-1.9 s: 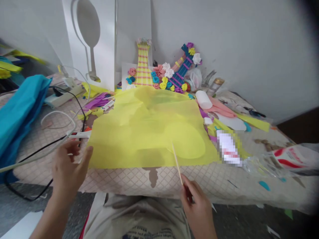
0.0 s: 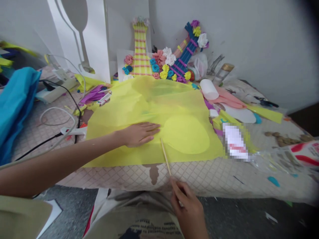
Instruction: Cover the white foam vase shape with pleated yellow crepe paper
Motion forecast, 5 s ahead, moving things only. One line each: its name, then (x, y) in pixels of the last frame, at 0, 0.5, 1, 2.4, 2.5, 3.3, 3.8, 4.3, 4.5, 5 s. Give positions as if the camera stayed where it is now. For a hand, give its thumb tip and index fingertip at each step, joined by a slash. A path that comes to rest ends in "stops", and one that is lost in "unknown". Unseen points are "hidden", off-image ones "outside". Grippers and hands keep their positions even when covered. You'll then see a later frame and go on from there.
thin wooden stick: (166, 160) (158, 161) (153, 162) (139, 167) (138, 167) (138, 167) (133, 170) (136, 166) (130, 168) (134, 164)
right hand: (176, 192)/(168, 179) (166, 195)/(159, 180) (163, 194)/(156, 179) (152, 200)/(141, 184) (151, 202)/(140, 186) (148, 201)/(138, 186) (148, 202)/(138, 188) (147, 199)/(137, 184) (144, 200)/(133, 186) (143, 197)/(133, 182)

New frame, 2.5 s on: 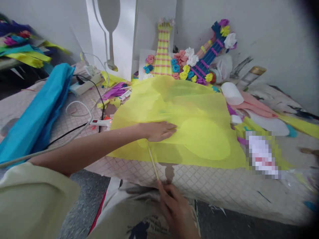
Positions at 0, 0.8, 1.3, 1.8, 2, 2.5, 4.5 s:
thin wooden stick: (154, 164) (154, 164) (149, 165) (152, 162) (146, 163) (150, 159) hidden
right hand: (165, 199)/(156, 182) (163, 198)/(155, 182) (162, 199)/(154, 183) (161, 196)/(154, 180) (159, 197)/(149, 181) (158, 193)/(150, 177) (230, 154)/(227, 144)

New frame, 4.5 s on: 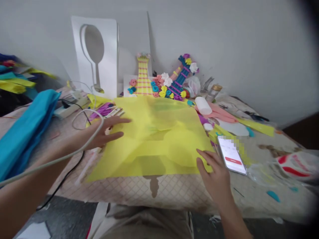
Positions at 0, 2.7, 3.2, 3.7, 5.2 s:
yellow crepe paper sheet: (156, 138) hidden hidden (180, 156) (182, 156)
white hot glue gun: hidden (83, 134) (88, 139) (91, 144) (98, 145)
left hand: (123, 133)/(129, 122) (93, 143)/(93, 144) (92, 151)/(95, 151) (92, 159)/(89, 160) (96, 160)/(93, 159)

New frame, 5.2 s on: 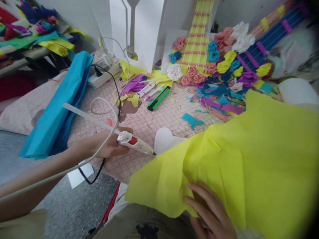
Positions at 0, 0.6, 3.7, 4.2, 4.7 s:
white hot glue gun: (134, 142) (134, 140) hidden hidden (149, 118)

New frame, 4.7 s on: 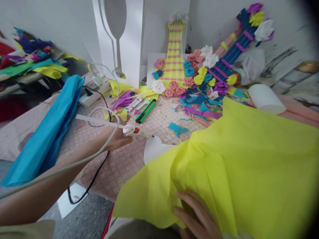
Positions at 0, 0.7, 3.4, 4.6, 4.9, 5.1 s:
yellow crepe paper sheet: (222, 171) (225, 173) (227, 174) (228, 181) (233, 203) (234, 199)
white hot glue gun: (136, 131) (140, 132) (133, 129) (107, 141) (118, 156) (123, 152)
left hand: (130, 137)/(129, 137) (135, 137)/(133, 139) (131, 135)/(132, 133) (95, 153)/(96, 145) (111, 200)/(104, 176) (108, 175)/(113, 159)
right hand: (190, 220)/(176, 209) (189, 221)/(175, 212) (190, 223)/(177, 213) (198, 201)/(181, 197) (179, 178)/(166, 179) (182, 188)/(167, 187)

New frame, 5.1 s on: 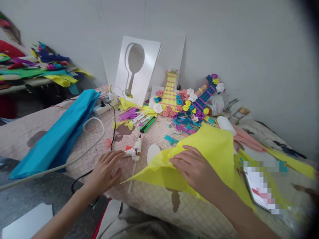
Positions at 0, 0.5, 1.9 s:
yellow crepe paper sheet: (202, 163) (201, 167) (187, 162)
white hot glue gun: (136, 149) (133, 146) (122, 136)
left hand: (122, 167)/(127, 155) (123, 154)/(126, 146) (165, 156)/(165, 155)
right hand: (179, 163)/(170, 164) (186, 187)/(174, 175) (180, 135)/(174, 137)

